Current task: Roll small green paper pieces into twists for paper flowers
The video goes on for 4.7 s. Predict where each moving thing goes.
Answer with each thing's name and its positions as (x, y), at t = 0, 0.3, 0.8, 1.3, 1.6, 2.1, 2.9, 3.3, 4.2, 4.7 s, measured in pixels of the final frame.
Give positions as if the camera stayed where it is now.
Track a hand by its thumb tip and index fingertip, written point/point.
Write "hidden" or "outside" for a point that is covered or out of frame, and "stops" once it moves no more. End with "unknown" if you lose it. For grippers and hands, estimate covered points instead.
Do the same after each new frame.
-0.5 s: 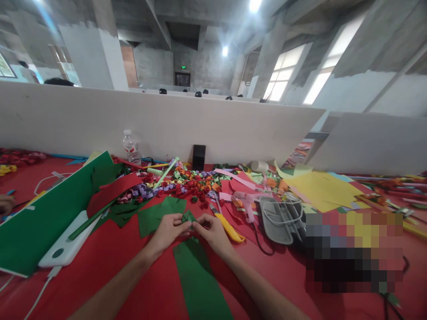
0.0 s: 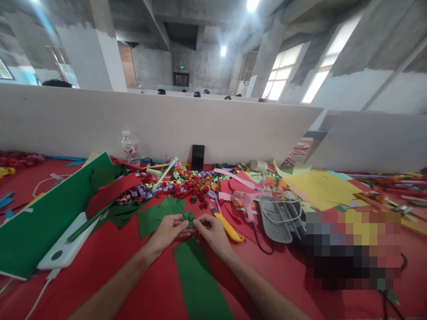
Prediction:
small green paper piece: (189, 219) (190, 218) (190, 219) (193, 220) (191, 220) (193, 218) (199, 210) (193, 210) (193, 208) (193, 211)
left hand: (192, 221)/(190, 223) (191, 220)/(191, 221) (192, 218)/(191, 223) (194, 219)/(194, 224) (192, 218)/(192, 223) (193, 217)/(189, 222) (198, 207)/(192, 213) (192, 210)/(190, 215) (191, 208)/(191, 204) (191, 209)/(191, 203)
right hand: (194, 221)/(195, 226) (193, 222)/(195, 225) (193, 222)/(194, 223) (194, 221)/(198, 231) (193, 220)/(197, 229) (195, 219)/(201, 229) (201, 213)/(203, 221) (197, 212)/(198, 217) (203, 214)/(200, 211) (199, 219)/(196, 209)

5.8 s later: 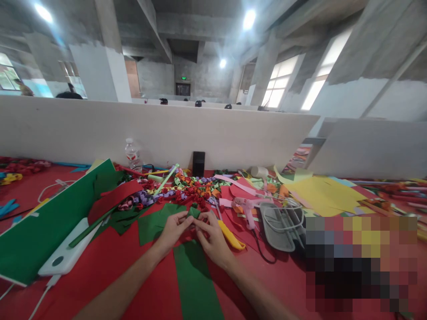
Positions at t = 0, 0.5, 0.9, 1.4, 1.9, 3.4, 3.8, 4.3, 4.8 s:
small green paper piece: (194, 213) (194, 219) (196, 221) (198, 220) (202, 223) (190, 229) (190, 234) (189, 234) (191, 231)
left hand: (193, 216)/(194, 214) (194, 219)/(195, 213) (194, 222)/(196, 216) (194, 224)/(195, 214) (195, 223)/(197, 216) (186, 225)/(185, 227) (186, 232)/(185, 236) (185, 234)/(186, 231) (187, 231)/(189, 231)
right hand: (199, 227)/(190, 220) (201, 224)/(198, 223) (200, 226)/(197, 216) (201, 226)/(198, 212) (202, 224)/(199, 219) (192, 238)/(191, 220) (195, 242)/(194, 238) (194, 242)/(191, 243) (195, 233)/(194, 219)

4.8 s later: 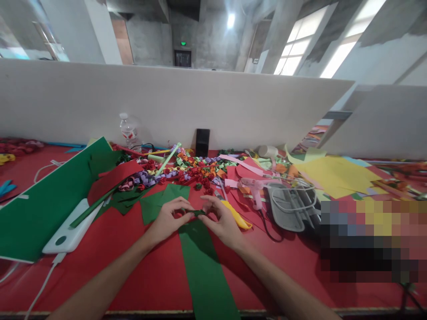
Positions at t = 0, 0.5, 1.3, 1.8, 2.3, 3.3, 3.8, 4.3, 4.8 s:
small green paper piece: (197, 212) (197, 210) (192, 206) (195, 211) (194, 213) (192, 208) stops
left hand: (193, 213)/(195, 212) (195, 212)/(196, 214) (192, 203)/(191, 205) (195, 210)/(196, 212) (197, 216)/(197, 218) (197, 214)/(193, 208) (194, 208)/(185, 211) (196, 214)/(199, 212) (195, 211)/(196, 213)
right hand: (201, 215)/(201, 200) (199, 211)/(199, 214) (203, 210)/(197, 200) (201, 220)/(195, 221) (198, 216)/(198, 219) (197, 210)/(201, 217) (202, 207)/(199, 198) (200, 210)/(199, 210) (201, 213)/(195, 210)

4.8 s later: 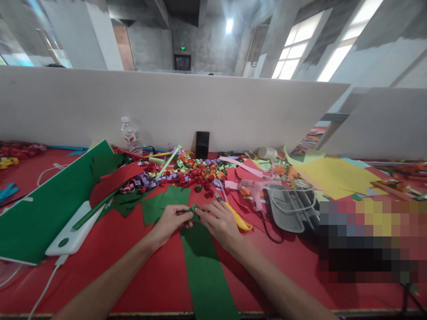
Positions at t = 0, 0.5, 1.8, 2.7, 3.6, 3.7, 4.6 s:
left hand: (195, 213)/(196, 215) (195, 209)/(197, 214) (192, 205)/(196, 213) (198, 213)/(195, 207) (195, 209)/(193, 208) stops

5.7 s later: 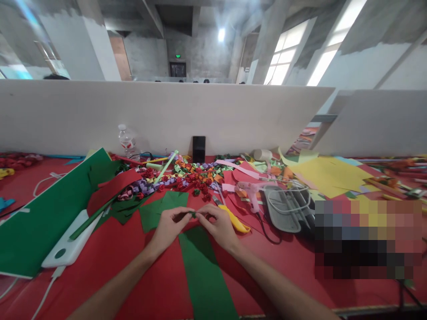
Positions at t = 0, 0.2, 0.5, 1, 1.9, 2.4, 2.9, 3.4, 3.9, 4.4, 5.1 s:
right hand: (198, 214)/(196, 217) (199, 214)/(196, 218) (196, 215)/(195, 216) (197, 214)/(198, 217) (201, 219)/(197, 219) (203, 221)/(197, 222) (202, 221)/(197, 221) (200, 212)/(196, 214) (199, 215)/(199, 221) (198, 216)/(198, 222) (197, 213)/(195, 217)

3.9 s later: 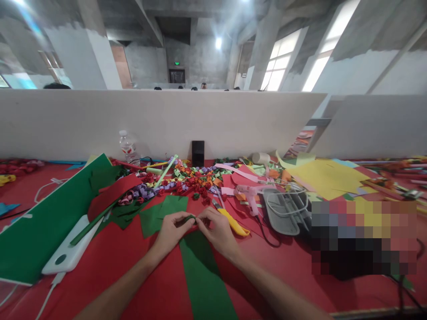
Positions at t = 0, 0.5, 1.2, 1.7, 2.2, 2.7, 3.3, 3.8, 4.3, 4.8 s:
right hand: (198, 219)/(198, 224) (197, 220)/(197, 225) (196, 216)/(195, 221) (198, 219)/(194, 215) (199, 220)/(193, 216) (199, 221)/(193, 216) (197, 222)/(194, 223) (198, 221)/(195, 222) (197, 218)/(195, 220) (199, 219)/(194, 216)

